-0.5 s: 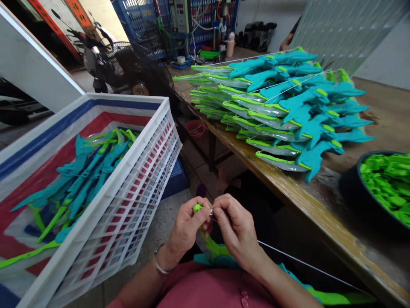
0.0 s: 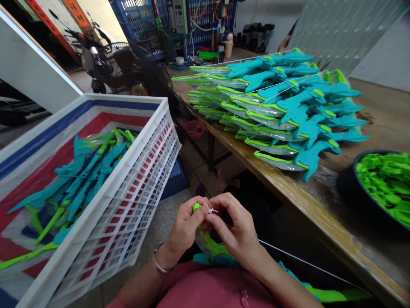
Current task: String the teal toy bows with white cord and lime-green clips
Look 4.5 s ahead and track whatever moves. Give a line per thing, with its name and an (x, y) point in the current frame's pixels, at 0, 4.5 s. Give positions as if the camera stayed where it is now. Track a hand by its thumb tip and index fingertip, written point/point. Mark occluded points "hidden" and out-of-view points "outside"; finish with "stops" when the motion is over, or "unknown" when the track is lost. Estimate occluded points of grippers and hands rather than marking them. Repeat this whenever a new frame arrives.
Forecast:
left hand: (207, 205)/(207, 216) (272, 192)/(255, 187)
right hand: (210, 213)/(210, 209) outside/(401, 227)

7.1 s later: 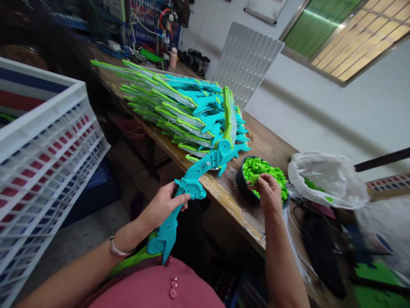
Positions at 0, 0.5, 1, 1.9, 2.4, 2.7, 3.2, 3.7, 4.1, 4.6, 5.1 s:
teal and green toy bow: (190, 187) (188, 190) (189, 190) (189, 194) (152, 181) (139, 183) (113, 187) (99, 215) (93, 233) (100, 229) (103, 225)
lime-green clip: (254, 180) (194, 196) (195, 195) (190, 203) (142, 183) hidden hidden hidden hidden hidden hidden
lime-green clip: hidden hidden hidden hidden hidden hidden hidden (170, 193) (109, 225) (113, 225) (113, 221)
left hand: (192, 195)/(187, 196) (193, 199)/(189, 196) (195, 198)/(190, 199) (189, 200)/(186, 196) (137, 170)/(166, 160) unknown
right hand: (255, 175)/(254, 177) (198, 199)/(197, 200) (199, 199)/(197, 196) (200, 203)/(201, 189) (249, 177)/(251, 179) (243, 177)/(246, 180) (253, 167)/(252, 175) (174, 197)/(175, 191) (110, 237)/(101, 242) (114, 241)/(111, 239) (121, 237)/(106, 238)

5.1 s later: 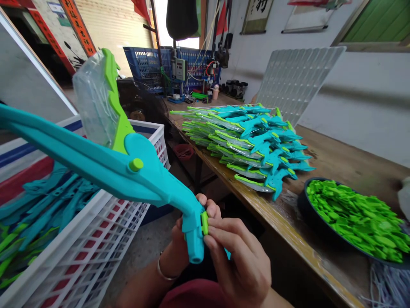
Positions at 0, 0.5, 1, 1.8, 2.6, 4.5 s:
teal and green toy bow: (194, 226) (202, 225) (222, 219) (246, 230) (240, 242) (201, 259)
lime-green clip: hidden hidden hidden hidden (240, 248) (201, 263)
lime-green clip: (205, 223) (213, 216) hidden hidden hidden hidden
white cord: hidden hidden hidden hidden outside (295, 257)
left hand: (182, 219)/(200, 206) (188, 211)/(206, 204) (211, 207)/(224, 203) (237, 216)/(245, 213) (245, 250)/(241, 226) (198, 264)/(200, 265)
right hand: (210, 238)/(205, 234) (186, 245)/(210, 215) (218, 229)/(226, 212) (239, 238)/(245, 237) outside/(370, 305) (297, 254)/(294, 258)

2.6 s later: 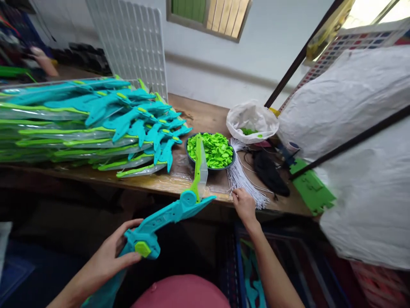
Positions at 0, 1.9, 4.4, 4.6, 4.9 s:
teal and green toy bow: (141, 243) (109, 306) (151, 255) (154, 249) outside
lime-green clip: (143, 249) outside (152, 260) (155, 255) hidden
white cord: (234, 188) (195, 203) hidden hidden (130, 267)
left hand: (144, 248)/(142, 223) outside outside/(13, 302) outside/(8, 301) outside
right hand: (233, 192)/(230, 193) (194, 201)/(197, 203) unknown

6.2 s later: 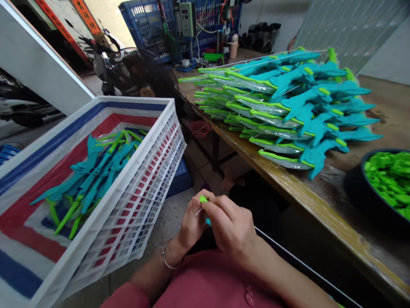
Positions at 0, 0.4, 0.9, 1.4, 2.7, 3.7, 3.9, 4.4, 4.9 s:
teal and green toy bow: (221, 233) (252, 252) (254, 255) (256, 254) (257, 254) stops
white cord: (295, 258) (299, 250) (305, 245) (302, 244) (304, 247) (304, 245) (304, 245) (297, 239) (296, 240)
left hand: (194, 197)/(211, 205) (205, 199)/(217, 201) (215, 196)/(215, 202) (214, 197)/(216, 203) (216, 197)/(218, 207) (220, 198)/(219, 203) (220, 195)/(220, 205) (221, 193)/(218, 203) (218, 193)/(216, 204)
right hand: (210, 213)/(201, 206) (219, 210)/(210, 212) (227, 197)/(226, 201) (218, 200)/(221, 204) (217, 200)/(222, 204) (223, 199)/(224, 205) (225, 198)/(224, 203) (222, 202)/(218, 202) (229, 202)/(227, 205)

